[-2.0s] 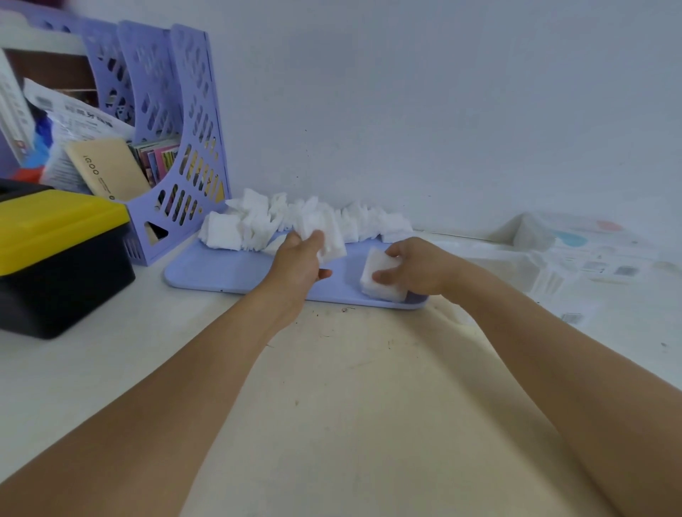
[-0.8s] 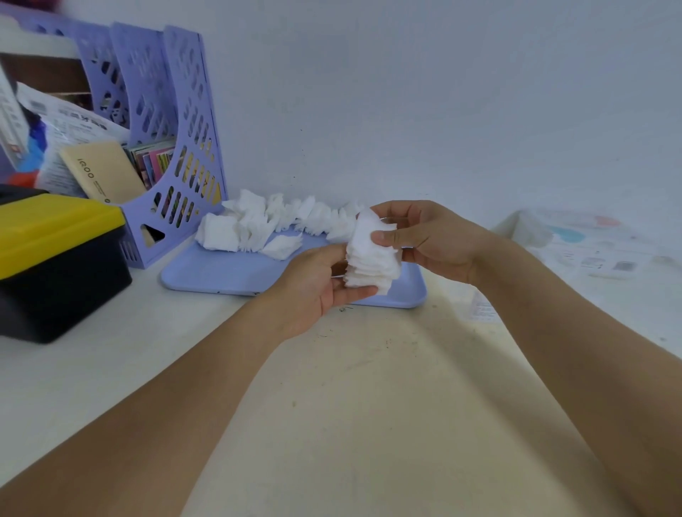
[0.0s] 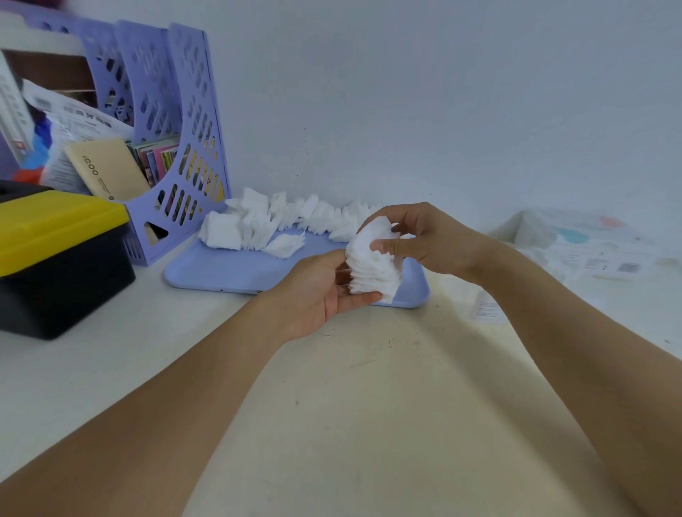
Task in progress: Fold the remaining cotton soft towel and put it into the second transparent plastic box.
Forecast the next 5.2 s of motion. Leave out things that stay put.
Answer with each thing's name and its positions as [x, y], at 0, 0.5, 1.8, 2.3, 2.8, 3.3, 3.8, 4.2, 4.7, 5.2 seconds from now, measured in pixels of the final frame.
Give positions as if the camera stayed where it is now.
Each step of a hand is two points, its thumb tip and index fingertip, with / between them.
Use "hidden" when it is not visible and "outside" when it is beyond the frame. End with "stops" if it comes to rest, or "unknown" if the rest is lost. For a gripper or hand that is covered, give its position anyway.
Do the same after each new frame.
stack of folded white cotton towels: [373, 259] [370, 251] [375, 260] [376, 260] [377, 253] [375, 263] [373, 263] [373, 259] [375, 253] [381, 270]
left hand: [357, 255]/[378, 259] [383, 277]/[385, 255] [386, 288]/[389, 266] [366, 266]/[381, 259] [363, 271]/[378, 264] [365, 271]/[385, 267] [371, 251]/[384, 258] [370, 254]/[382, 259] [370, 257]/[381, 261] [373, 265]/[390, 269]
right hand: [374, 243]/[365, 233] [378, 232]/[373, 229] [382, 242]/[368, 232] [383, 237]/[370, 230] [392, 221]/[379, 216] [382, 241]/[369, 238] [376, 241]/[362, 231] [380, 221]/[370, 214] [398, 193]/[385, 199] [384, 225]/[374, 233]

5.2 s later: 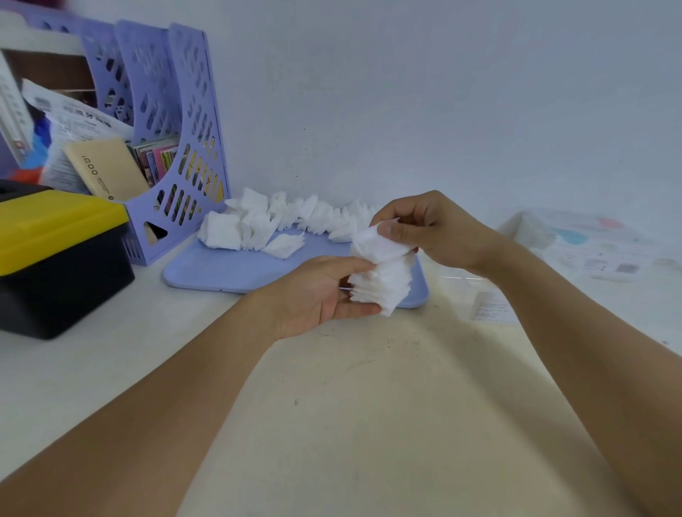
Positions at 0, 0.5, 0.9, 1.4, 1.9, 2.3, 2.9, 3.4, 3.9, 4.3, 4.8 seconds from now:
stack of folded white cotton towels: [380, 271] [368, 259] [355, 242] [374, 245] [472, 222] [506, 273] [513, 271] [495, 274] [516, 269] [526, 273] [514, 273]
left hand: [372, 265]/[390, 269] [364, 250]/[379, 259] [360, 256]/[354, 211] [364, 241]/[363, 220] [450, 227]/[438, 188] [485, 284]/[473, 261] [481, 280]/[470, 285] [469, 278]/[460, 285] [504, 269]/[498, 229] [508, 267]/[485, 256] [502, 265]/[485, 257]
right hand: [384, 226]/[374, 233] [361, 207]/[361, 193] [357, 223]/[347, 214] [345, 203]/[365, 208] [462, 216]/[463, 245] [478, 263]/[520, 262] [481, 257]/[519, 242] [471, 252]/[462, 261] [500, 243]/[509, 249] [508, 250]/[508, 250] [487, 260]/[487, 249]

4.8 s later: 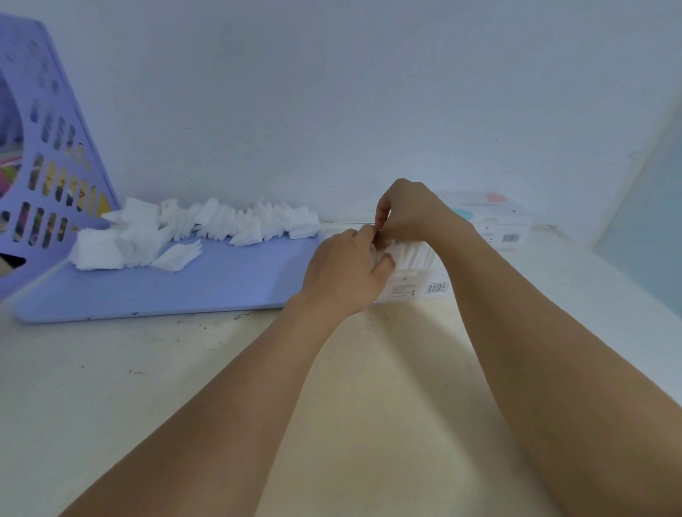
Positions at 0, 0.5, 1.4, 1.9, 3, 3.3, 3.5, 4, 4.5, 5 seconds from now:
stack of folded white cotton towels: [142, 246] [142, 246] [142, 246] [153, 247] [207, 246] [304, 254] [340, 264] [336, 266] [332, 274] [334, 275]
left hand: [388, 250]/[377, 244] [386, 250]/[373, 243] [246, 215]/[257, 206] [128, 259]/[92, 236] [194, 236]/[210, 229] [286, 224]/[319, 236] [312, 241]/[338, 247] [318, 255]/[332, 254] [304, 239]/[335, 249] [294, 231]/[341, 257]
right hand: [381, 247]/[379, 235] [384, 238]/[389, 241] [292, 212]/[286, 219] [127, 223]/[159, 242] [185, 267]/[203, 226] [322, 245]/[319, 231] [362, 257]/[362, 238] [347, 247]/[342, 229] [339, 256]/[339, 239] [333, 256]/[341, 241]

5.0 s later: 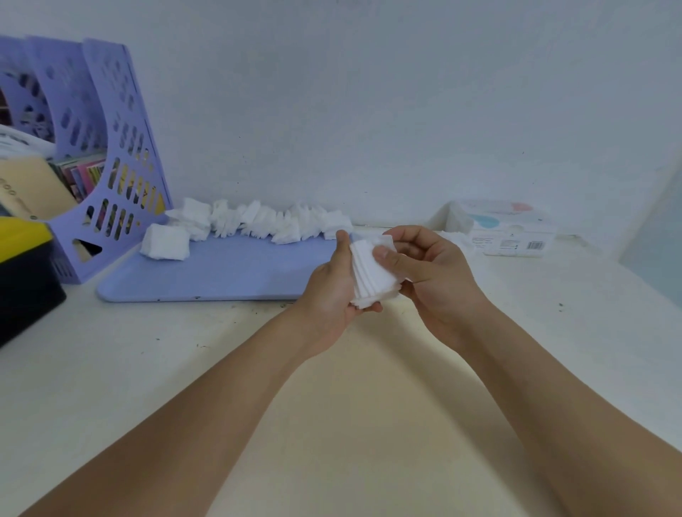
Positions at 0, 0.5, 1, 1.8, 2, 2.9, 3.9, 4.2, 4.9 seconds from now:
stack of folded white cotton towels: [372, 271] [386, 257] [387, 248] [385, 253] [385, 254] [378, 256] [392, 268] [383, 251] [377, 244]
left hand: [341, 230]/[380, 254] [372, 266]/[384, 247] [365, 261]/[373, 247] [375, 250]/[387, 250] [373, 252]/[388, 254] [362, 256]/[380, 252] [404, 255]/[410, 248] [382, 250]/[375, 237] [389, 272]/[376, 225]
right hand: [377, 252]/[384, 239] [399, 240]/[397, 233] [410, 232]/[406, 231] [399, 240]/[398, 234] [403, 235]/[399, 230] [393, 237]/[390, 239] [420, 210]/[406, 200] [380, 252]/[380, 225] [363, 264]/[379, 198]

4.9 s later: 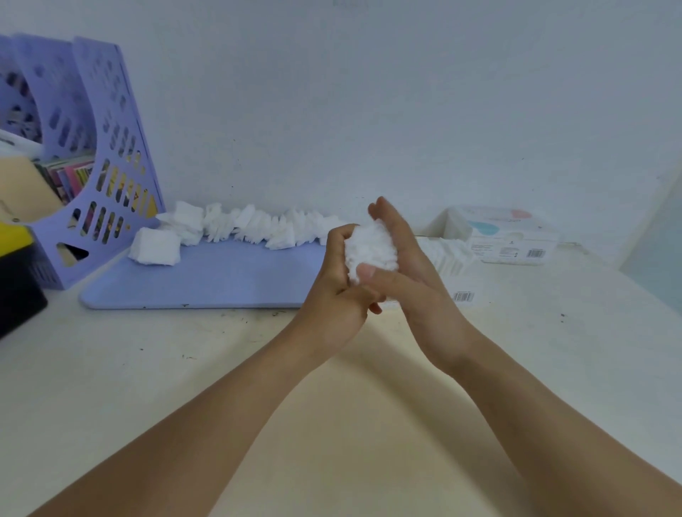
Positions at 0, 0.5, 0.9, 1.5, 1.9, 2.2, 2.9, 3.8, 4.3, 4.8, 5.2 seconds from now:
stack of folded white cotton towels: [371, 253] [366, 260] [375, 275] [375, 270] [378, 273] [372, 276] [372, 260] [403, 222] [378, 250] [389, 276] [393, 276]
left hand: [385, 281]/[372, 232] [384, 279]/[373, 236] [371, 286]/[378, 244] [360, 287]/[364, 239] [357, 290]/[366, 254] [359, 287]/[366, 257] [385, 289]/[388, 256] [384, 307]/[378, 270] [365, 282]/[365, 283] [370, 285]/[368, 290] [370, 286]/[370, 290]
right hand: [357, 272]/[375, 203] [354, 261]/[356, 210] [381, 237]/[374, 238] [386, 240]/[383, 254] [397, 237]/[394, 252] [383, 242]/[379, 255] [362, 273]/[370, 225] [403, 216]/[407, 228] [381, 240]/[388, 247] [383, 272]/[395, 261] [368, 268]/[398, 260]

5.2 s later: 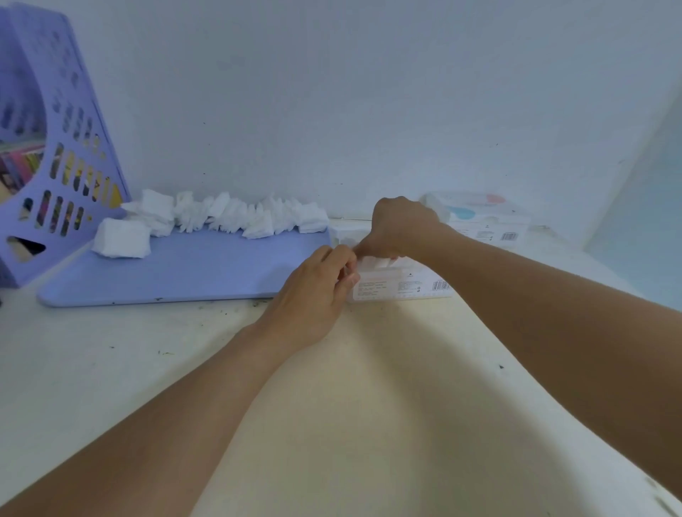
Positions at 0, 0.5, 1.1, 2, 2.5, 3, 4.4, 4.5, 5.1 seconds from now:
stack of folded white cotton towels: [121, 239] [121, 239] [121, 239] [121, 239] [121, 239] [104, 247] [327, 259] [321, 266] [322, 255]
left hand: [352, 272]/[352, 276] [352, 272]/[351, 278] [352, 273]/[349, 275] [312, 234]/[300, 224] [92, 265]/[69, 237] [68, 258]/[65, 235] [332, 247]/[334, 245] [336, 256]/[338, 253] [290, 215]/[348, 241]
right hand: [349, 255]/[378, 246] [365, 258]/[378, 245] [355, 240]/[343, 246] [311, 202]/[304, 205] [126, 246]/[143, 249] [97, 220]/[128, 233] [330, 301]/[316, 214] [316, 302]/[307, 227] [301, 291]/[318, 230]

